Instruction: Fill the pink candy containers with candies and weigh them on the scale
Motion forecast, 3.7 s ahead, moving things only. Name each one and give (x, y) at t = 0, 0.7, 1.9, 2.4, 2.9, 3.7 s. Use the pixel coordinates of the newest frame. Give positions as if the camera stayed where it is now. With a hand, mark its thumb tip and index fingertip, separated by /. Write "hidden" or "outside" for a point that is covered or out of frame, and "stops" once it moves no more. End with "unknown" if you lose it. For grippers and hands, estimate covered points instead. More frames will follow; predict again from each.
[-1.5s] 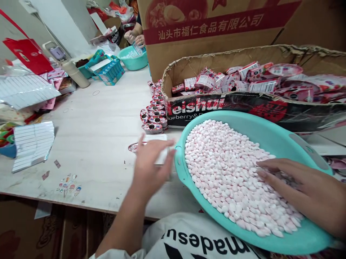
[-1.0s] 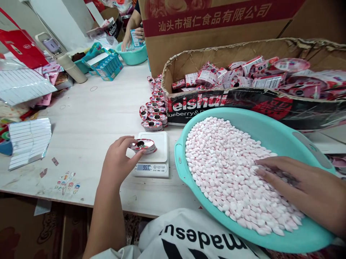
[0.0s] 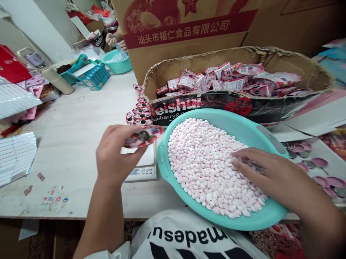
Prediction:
pink oval candy container: (143, 137) (171, 130) (134, 149) stops
left hand: (147, 142)/(143, 125) (170, 132)/(179, 127) (87, 152)/(101, 144) (83, 156)/(106, 145) (89, 151)/(106, 143) (98, 146)/(94, 141)

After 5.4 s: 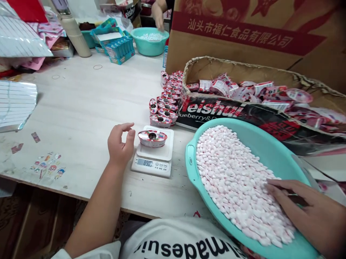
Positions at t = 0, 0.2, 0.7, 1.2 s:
pink oval candy container: (152, 138) (152, 138) (161, 131) (192, 131)
left hand: (133, 130)/(133, 124) (132, 129)/(134, 125) (166, 137)/(161, 128) (199, 139)/(196, 125)
right hand: (270, 191)/(266, 187) (274, 188)/(269, 185) (285, 187)/(269, 184) (291, 188)/(272, 183)

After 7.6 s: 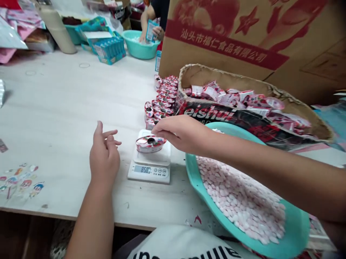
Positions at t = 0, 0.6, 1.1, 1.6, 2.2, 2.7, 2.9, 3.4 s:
left hand: (114, 136)/(102, 120) (120, 134)/(113, 124) (120, 136)/(114, 125) (126, 134)/(121, 127) (124, 134)/(120, 127) (119, 134)/(119, 129) (122, 135)/(122, 128) (122, 133)/(121, 129)
right hand: (159, 132)/(155, 138) (154, 135)/(148, 140) (186, 133)/(172, 133) (222, 170)/(214, 167) (228, 162)/(223, 163) (156, 138)/(153, 141) (153, 140)/(151, 143) (158, 131)/(155, 134)

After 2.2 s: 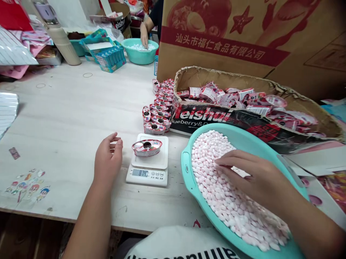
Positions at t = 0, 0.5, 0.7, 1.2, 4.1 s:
left hand: (121, 139)/(118, 133) (116, 139)/(117, 134) (118, 140)/(119, 133) (119, 139)/(119, 134) (222, 152)/(195, 110)
right hand: (222, 166)/(217, 166) (150, 143)/(148, 145) (148, 144)/(146, 147) (153, 136)/(150, 138) (320, 106)/(338, 89)

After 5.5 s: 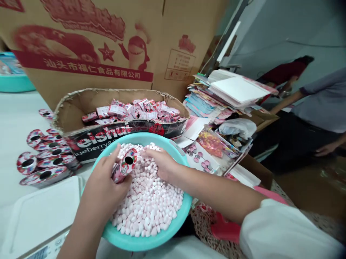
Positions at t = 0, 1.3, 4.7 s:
left hand: (128, 171)/(123, 149) (127, 176)/(130, 168) (133, 174)/(122, 156)
right hand: (140, 153)/(142, 151) (134, 134)/(123, 151) (163, 143)/(161, 129)

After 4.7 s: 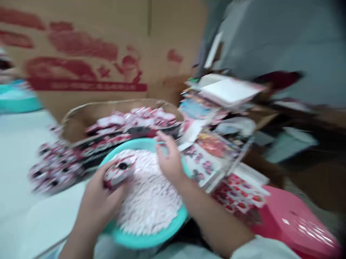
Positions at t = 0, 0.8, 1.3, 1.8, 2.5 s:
pink oval candy container: (119, 173) (27, 231) stops
pink oval candy container: hidden hidden (144, 122) (133, 140) (69, 248)
left hand: (130, 179)/(120, 163) outside outside outside outside
right hand: (157, 148)/(154, 136) (140, 118)/(141, 114) (136, 124)/(140, 121) unknown

